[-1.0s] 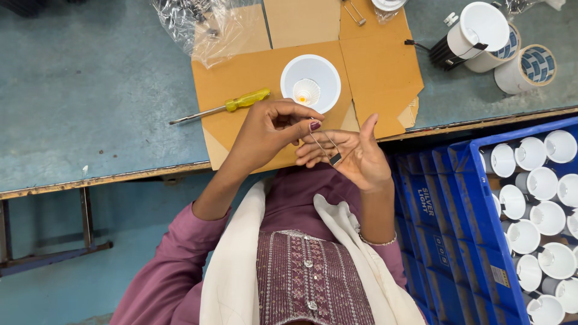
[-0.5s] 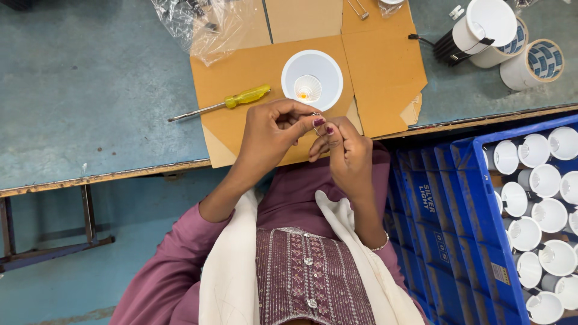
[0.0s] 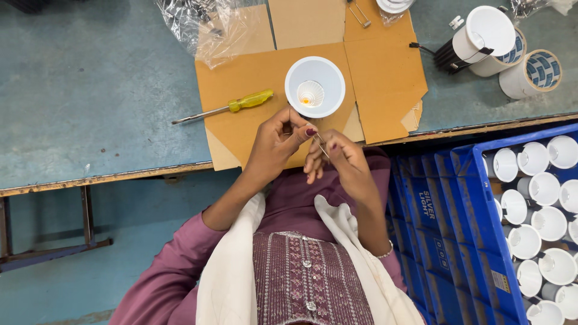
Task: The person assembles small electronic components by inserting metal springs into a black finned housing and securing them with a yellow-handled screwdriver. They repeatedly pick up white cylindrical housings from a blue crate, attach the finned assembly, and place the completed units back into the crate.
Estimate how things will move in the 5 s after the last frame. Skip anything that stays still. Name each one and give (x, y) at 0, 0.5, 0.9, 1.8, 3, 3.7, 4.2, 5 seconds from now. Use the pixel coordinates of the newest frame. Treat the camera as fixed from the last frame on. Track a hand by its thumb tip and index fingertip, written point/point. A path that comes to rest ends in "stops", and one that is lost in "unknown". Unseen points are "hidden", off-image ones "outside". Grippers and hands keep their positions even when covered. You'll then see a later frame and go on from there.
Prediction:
white downlight housing with black fins: (314, 88) (310, 89) (304, 93) (319, 100) (307, 115) (312, 116) (313, 116) (314, 121)
metal spring clip with black tip: (322, 146) (346, 130) (364, 136) (356, 131) (308, 132) (305, 135) (313, 128) (321, 123)
left hand: (310, 128)/(307, 131) (314, 126)/(288, 84) (291, 115)/(294, 82) (309, 125)/(303, 83) (304, 119)/(305, 109) (303, 121)/(308, 111) (304, 126)/(308, 114) (310, 122)/(317, 113)
right hand: (330, 144)/(313, 149) (350, 141)/(333, 136) (368, 143)/(354, 142) (359, 140)/(344, 140) (310, 139)/(299, 149) (304, 142)/(293, 151) (313, 139)/(311, 144) (320, 132)/(318, 107)

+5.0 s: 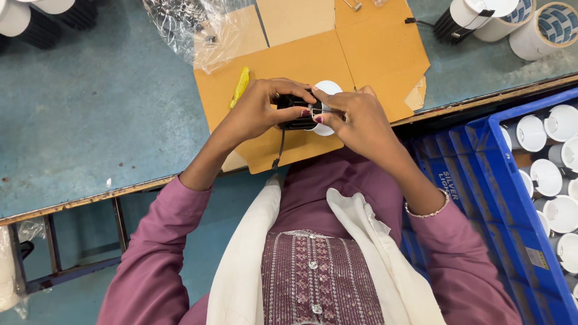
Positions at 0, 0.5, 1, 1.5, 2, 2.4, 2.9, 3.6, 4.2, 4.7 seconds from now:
white downlight housing with black fins: (309, 109) (310, 105) (308, 92) (313, 88) (309, 91) (318, 97) (315, 103) (302, 89) (315, 104) (316, 105)
yellow-handled screwdriver: (238, 94) (238, 94) (238, 94) (228, 91) (234, 65) (308, 56) (329, 52) (361, 61) (357, 40) (345, 41)
left hand: (305, 112)/(311, 100) (305, 109)/(313, 98) (303, 94)/(306, 75) (250, 85)/(230, 76) (198, 14)/(247, 58) (291, 13)/(312, 52) (353, 40)/(335, 67) (396, 60)/(354, 81) (385, 23)/(347, 49) (367, 18)/(346, 46)
right hand: (318, 121)/(313, 93) (320, 113)/(316, 89) (314, 108)/(326, 99) (312, 111)/(327, 116) (307, 112)/(323, 118) (306, 115)/(325, 120) (307, 114)/(326, 122) (321, 112)/(322, 110) (331, 104)/(329, 120) (316, 114)/(331, 118)

